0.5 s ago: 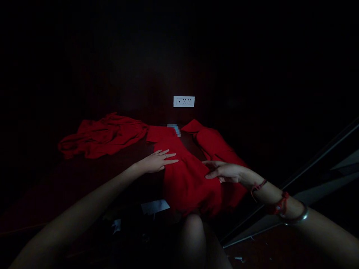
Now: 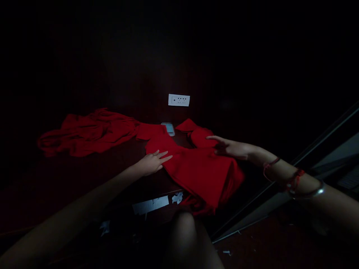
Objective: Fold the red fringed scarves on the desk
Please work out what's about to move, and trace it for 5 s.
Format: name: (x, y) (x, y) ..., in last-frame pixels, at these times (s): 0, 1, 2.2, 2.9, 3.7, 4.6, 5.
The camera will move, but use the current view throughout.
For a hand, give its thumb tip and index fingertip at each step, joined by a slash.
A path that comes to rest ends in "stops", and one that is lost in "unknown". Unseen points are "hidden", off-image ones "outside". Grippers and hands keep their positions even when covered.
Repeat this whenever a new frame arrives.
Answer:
red fringed scarf: (188, 164) (186, 149) (185, 156) (186, 159) (185, 159) (195, 153) (189, 147)
left hand: (163, 165)/(173, 157) (184, 158)/(189, 157) (181, 148)/(184, 146) (183, 145)/(181, 147) (187, 144)/(187, 144) (189, 132)/(187, 134) (188, 137)/(187, 136)
right hand: (213, 151)/(206, 136) (225, 153)/(218, 148) (201, 149)/(199, 147) (214, 154)/(212, 158) (206, 149)/(206, 150) (223, 135)/(221, 136) (216, 134)/(211, 130)

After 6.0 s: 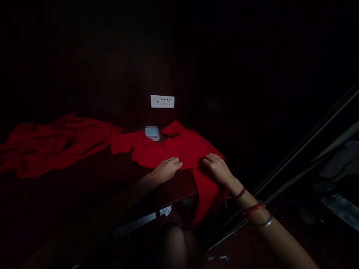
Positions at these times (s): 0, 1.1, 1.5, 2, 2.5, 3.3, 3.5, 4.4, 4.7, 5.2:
red fringed scarf: (171, 151) (174, 154) (175, 154) (169, 152) (164, 171) (151, 181) stops
left hand: (175, 167)/(179, 169) (169, 170)/(173, 171) (173, 166)/(173, 157) (176, 170)/(184, 163) (142, 195)/(162, 193) (141, 164)/(141, 149) (137, 159)/(135, 147) (129, 170)/(131, 156) (129, 168)/(134, 157) (128, 169)/(132, 166)
right hand: (205, 164)/(203, 165) (224, 164)/(216, 162) (188, 162)/(190, 150) (188, 143)/(187, 140) (188, 173)/(186, 170) (159, 157)/(160, 148) (156, 161)/(161, 145) (166, 157)/(162, 151) (161, 158)/(157, 148) (162, 161)/(156, 151)

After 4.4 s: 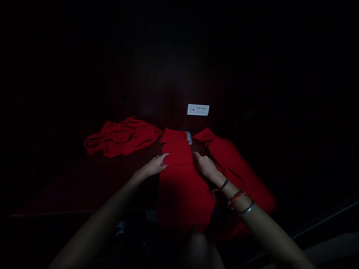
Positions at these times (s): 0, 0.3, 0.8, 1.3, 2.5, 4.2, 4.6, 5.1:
red fringed scarf: (182, 179) (182, 179) (182, 178) (185, 179) (186, 177) (182, 174) (179, 169) (179, 165)
left hand: (167, 165)/(169, 155) (167, 164)/(171, 156) (166, 165)/(169, 163) (169, 166)/(172, 166) (166, 148)/(167, 147) unknown
right hand: (199, 161)/(194, 154) (193, 161)/(191, 151) (194, 164)/(189, 154) (193, 163)/(191, 163) (173, 164)/(175, 147) (179, 141)/(178, 138) (170, 135)/(173, 135) (170, 134)/(170, 135)

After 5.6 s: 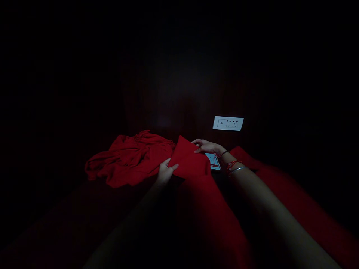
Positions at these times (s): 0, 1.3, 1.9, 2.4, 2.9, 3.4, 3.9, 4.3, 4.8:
red fringed scarf: (205, 203) (209, 211) (212, 217) (213, 222) (214, 219) (212, 222) (212, 226) stops
left hand: (178, 164)/(176, 159) (180, 180)/(178, 166) (180, 181)/(183, 167) (176, 165)/(179, 163) (177, 165)/(175, 155) (182, 163)/(176, 155) (179, 151)/(177, 143) (180, 148)/(179, 139) (174, 163)/(176, 158)

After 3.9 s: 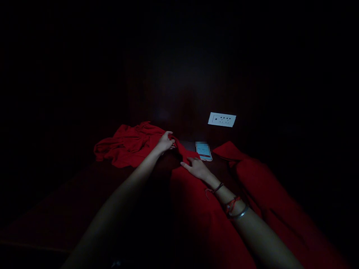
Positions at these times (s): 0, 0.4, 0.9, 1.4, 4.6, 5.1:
red fringed scarf: (197, 200) (197, 199) (196, 200) (197, 201) (269, 199) (270, 196)
left hand: (175, 141)/(174, 134) (176, 138)/(176, 131) (170, 151)/(173, 148) (171, 162)/(174, 152) (230, 146)/(230, 147) unknown
right hand: (182, 162)/(186, 160) (197, 154)/(193, 159) (179, 167)/(179, 158) (183, 174)/(181, 168) (286, 174)/(273, 158) (279, 175)/(270, 164)

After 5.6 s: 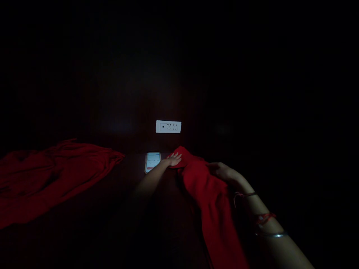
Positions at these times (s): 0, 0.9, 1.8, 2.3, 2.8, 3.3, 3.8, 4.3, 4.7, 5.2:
red fringed scarf: (209, 193) (202, 185) (206, 190) (202, 187) (202, 188) (206, 198) (208, 205) (208, 201) (207, 201) (208, 204)
left hand: (182, 159)/(182, 155) (175, 152)/(174, 154) (178, 156)/(180, 151) (179, 157)/(178, 150) (179, 159)/(176, 154) (186, 163)/(182, 158) (183, 171)/(186, 170) (181, 169)/(183, 167) (187, 173)/(190, 167) (195, 215)/(204, 204)
right hand: (212, 174)/(205, 166) (194, 154)/(193, 154) unknown

